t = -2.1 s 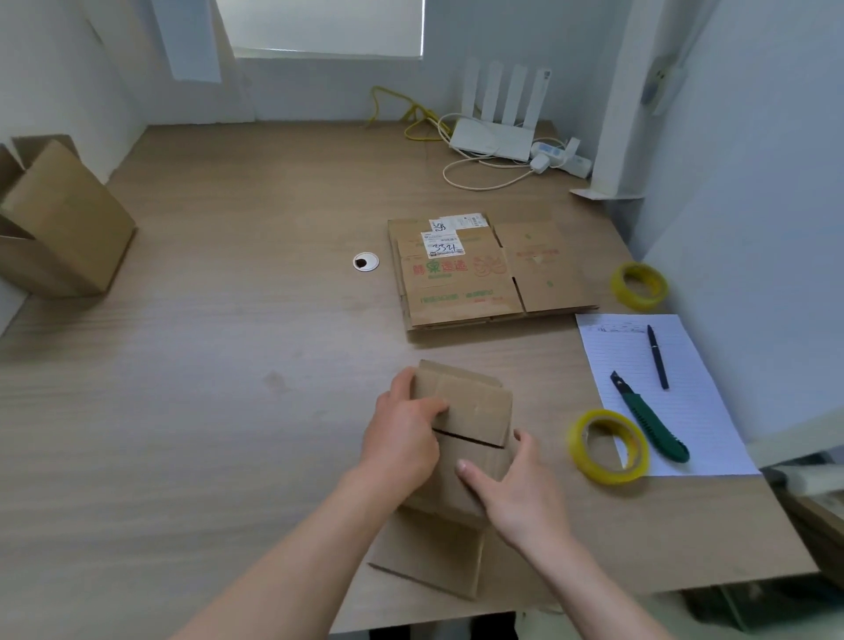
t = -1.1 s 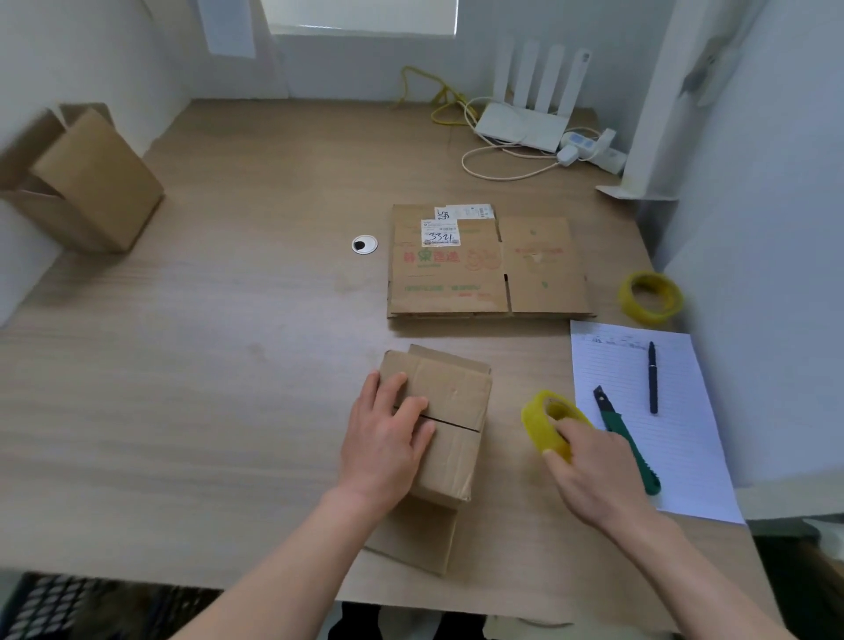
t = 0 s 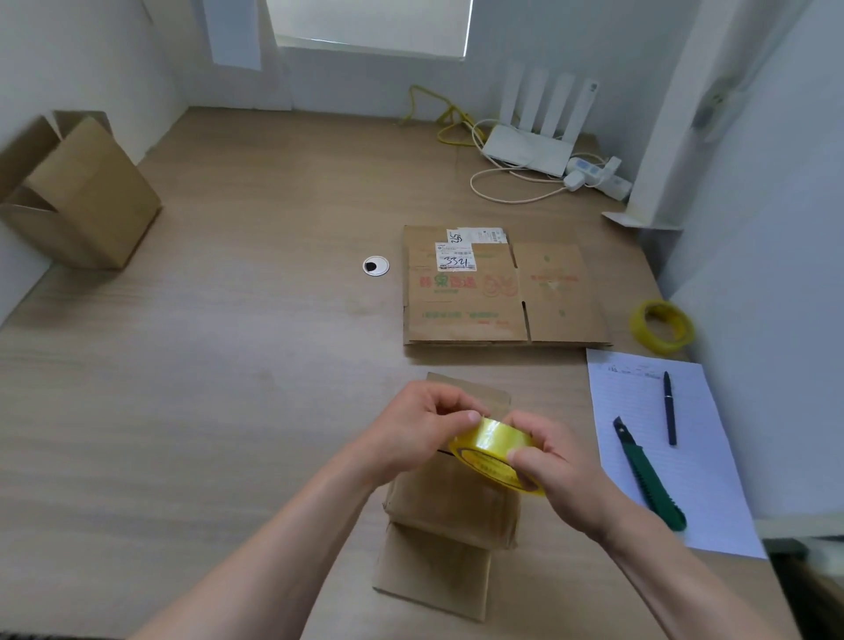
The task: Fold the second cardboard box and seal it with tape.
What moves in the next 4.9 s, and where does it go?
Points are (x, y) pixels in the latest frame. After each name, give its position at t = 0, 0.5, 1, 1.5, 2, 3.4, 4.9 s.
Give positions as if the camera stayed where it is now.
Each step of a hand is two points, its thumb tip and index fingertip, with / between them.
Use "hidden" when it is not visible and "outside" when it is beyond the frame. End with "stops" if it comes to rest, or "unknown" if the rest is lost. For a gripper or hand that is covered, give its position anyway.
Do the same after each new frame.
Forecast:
small brown cardboard box: (455, 482) (468, 485) (462, 479) (461, 481) (460, 483) (468, 487) (477, 463)
yellow tape roll: (496, 455) (496, 446) (479, 439) (483, 434) (476, 453) (465, 453) (558, 492)
left hand: (472, 415)/(485, 418) (453, 405)/(454, 414) (408, 415)/(419, 422) (404, 420)/(414, 430) (389, 432)/(398, 441) (447, 495)/(425, 417) (531, 514)/(476, 416)
right hand: (508, 454)/(499, 456) (486, 443)/(484, 445) (468, 434)/(467, 417) (494, 448)/(496, 448) (486, 445)/(492, 456) (473, 439)/(478, 455) (529, 477)/(539, 486)

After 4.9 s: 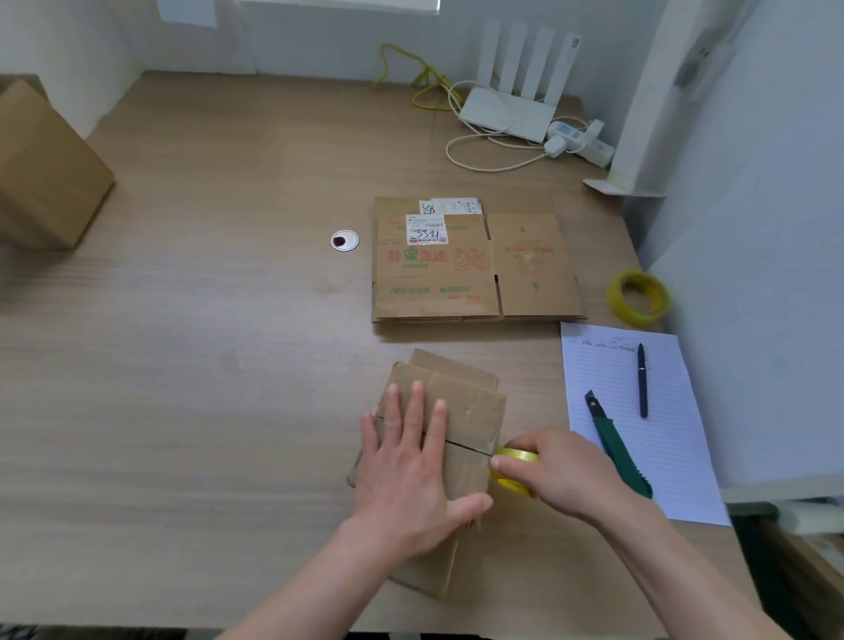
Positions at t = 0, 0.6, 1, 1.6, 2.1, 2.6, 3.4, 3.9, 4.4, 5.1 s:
small brown cardboard box: (438, 442) (424, 417) (413, 418) (410, 421) (412, 425) (411, 422) (411, 422) (411, 422) (411, 422) (401, 400)
yellow tape roll: (516, 470) (480, 502) (460, 525) (449, 537) (452, 559) (445, 537) (454, 546) (455, 556) (426, 592) (395, 632)
green utility knife: (617, 446) (617, 446) (617, 446) (617, 446) (617, 446) (607, 433) (524, 498) (506, 495) (600, 453) (607, 476)
left hand: (490, 492)/(437, 394) (429, 466)/(433, 365) (421, 387)/(409, 323) (411, 511)/(400, 529) (445, 489)/(428, 496) (430, 475)/(428, 474) (436, 481)/(439, 487) (443, 489)/(447, 499) (431, 501)/(423, 550) (459, 558)/(431, 577)
right hand: (491, 454)/(503, 462) (455, 466)/(484, 377) (439, 488)/(475, 405) (444, 462)/(475, 420) (442, 451)/(479, 421) (587, 452)/(603, 427) (536, 512)/(512, 483) (520, 497)/(494, 471) (602, 460)/(588, 431) (434, 475)/(426, 440)

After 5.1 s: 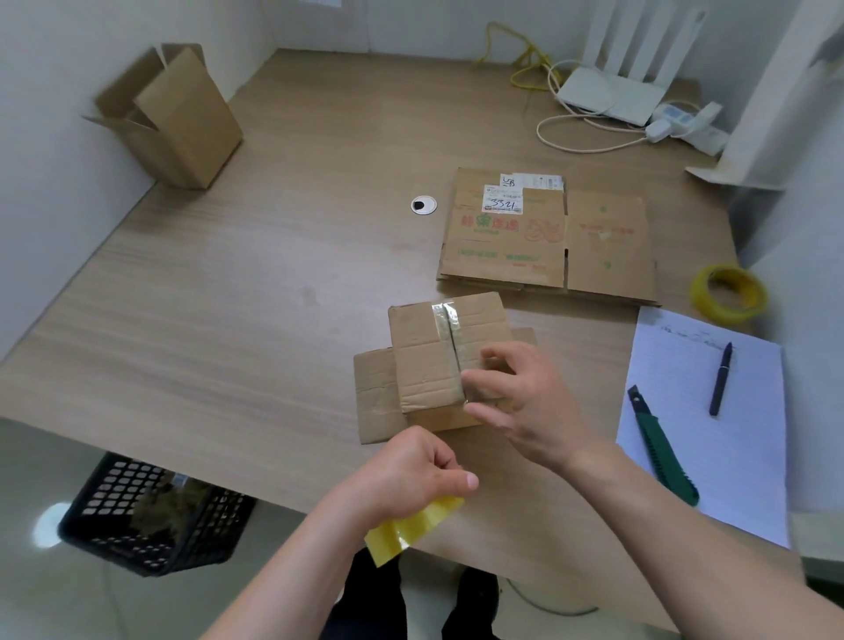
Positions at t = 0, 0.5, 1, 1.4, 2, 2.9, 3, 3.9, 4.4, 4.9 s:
yellow tape roll: (411, 525) (376, 420) (451, 366) (479, 375) (537, 401) (547, 435) (546, 430) (547, 406) (539, 400) (530, 393)
left hand: (479, 480)/(452, 492) (427, 357)/(416, 378) (457, 319)/(477, 312) (474, 331)/(494, 308) (509, 390)/(515, 390) (433, 414)/(439, 425) (427, 411)/(431, 423) (392, 402)/(393, 400) (387, 400)/(390, 399) (388, 392)/(390, 394)
right hand: (469, 409)/(468, 377) (449, 354)/(451, 352) (460, 342)/(452, 302) (484, 327)/(475, 324) (506, 395)/(515, 397) (528, 437)/(507, 405) (530, 437)/(506, 406) (528, 398)/(518, 381) (519, 396)/(511, 377) (516, 394)/(504, 358)

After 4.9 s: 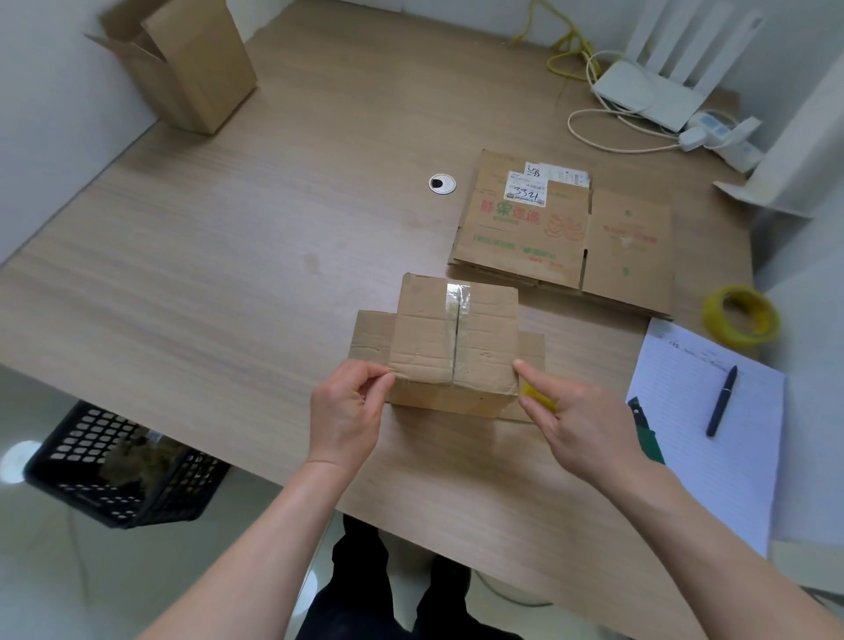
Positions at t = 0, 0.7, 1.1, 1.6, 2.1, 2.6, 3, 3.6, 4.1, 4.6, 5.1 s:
small brown cardboard box: (455, 340) (458, 342) (488, 348) (498, 350) (494, 345) (478, 343) stops
yellow tape roll: (538, 395) (515, 416) (494, 428) (484, 457) (498, 466) (513, 473) (497, 460) (494, 465) (490, 469) (479, 471) (482, 460)
green utility knife: (648, 439) (648, 439) (648, 439) (648, 439) (648, 439) (648, 439) (652, 453) (587, 438) (545, 426) (572, 414) (590, 414)
left hand: (390, 376)/(392, 379) (382, 331)/(401, 324) (418, 305)/(442, 305) (482, 434)/(476, 430) (487, 430)/(477, 421) (494, 424)/(505, 414) (483, 415)/(486, 414) (483, 413)/(485, 417) (481, 413)/(485, 420) (480, 411)/(482, 424) (478, 405)/(482, 421)
right hand: (523, 394)/(515, 356) (497, 416)/(498, 382) (472, 423)/(496, 393) (492, 423)/(496, 397) (513, 422)/(496, 393) (515, 419)/(488, 390) (641, 481)/(666, 453) (588, 453)/(567, 419) (553, 429)/(527, 402) (585, 420)/(568, 406) (610, 442)/(619, 402)

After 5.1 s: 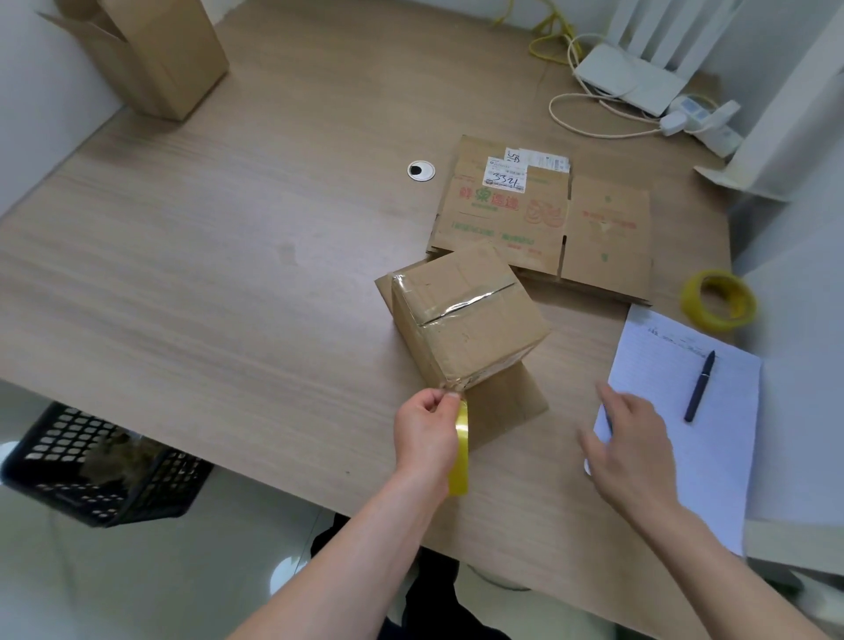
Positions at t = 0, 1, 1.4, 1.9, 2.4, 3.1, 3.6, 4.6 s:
small brown cardboard box: (466, 321) (463, 319) (471, 309) (477, 298) (469, 298) (451, 341) (424, 353) (442, 328)
yellow tape roll: (458, 449) (418, 449) (309, 350) (337, 308) (326, 313) (308, 320) (321, 380) (342, 315)
green utility knife: (570, 410) (620, 434) stops
left hand: (453, 394)/(457, 410) (435, 411)/(439, 426) (396, 338)/(392, 354) (400, 314)/(408, 315) (393, 315)/(393, 331) (359, 299)/(351, 307) (371, 354)/(362, 358) (384, 289)/(378, 302)
right hand: (586, 428)/(596, 388) (450, 390)/(444, 367) (479, 377)/(478, 371) (439, 348)/(474, 348) (477, 334)/(479, 330) (473, 359)/(562, 300) (433, 353)/(496, 293) (451, 296)/(513, 298)

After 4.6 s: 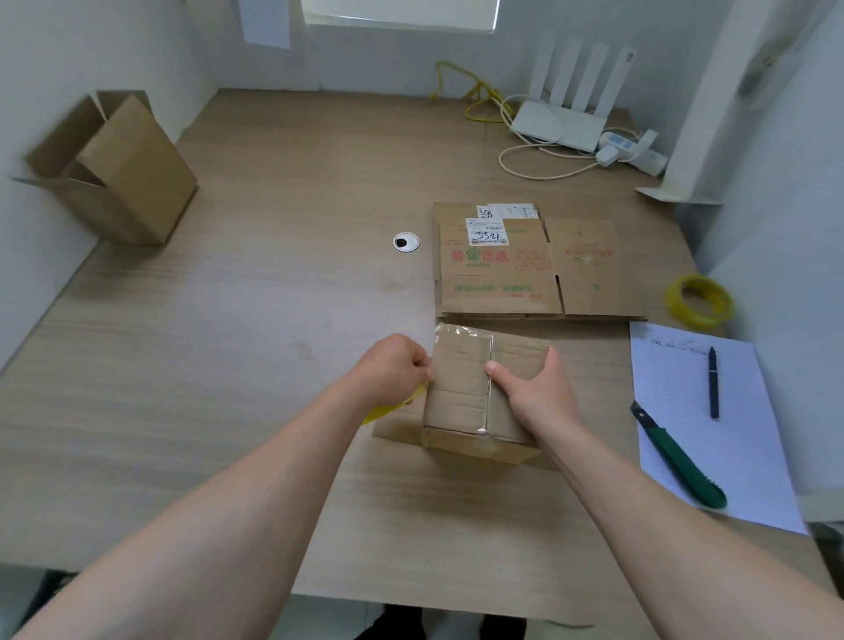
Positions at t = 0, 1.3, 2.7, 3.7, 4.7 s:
yellow tape roll: (393, 406) (552, 574) (574, 550) (563, 446) (556, 441)
left hand: (425, 371)/(425, 385) (506, 507)/(519, 496) (483, 478)/(489, 482) (423, 426)/(426, 430) (422, 413)/(425, 413)
right hand: (487, 362)/(537, 347) (523, 515)/(518, 530) (596, 567)/(539, 473) (538, 446)/(546, 413) (528, 438)/(539, 413)

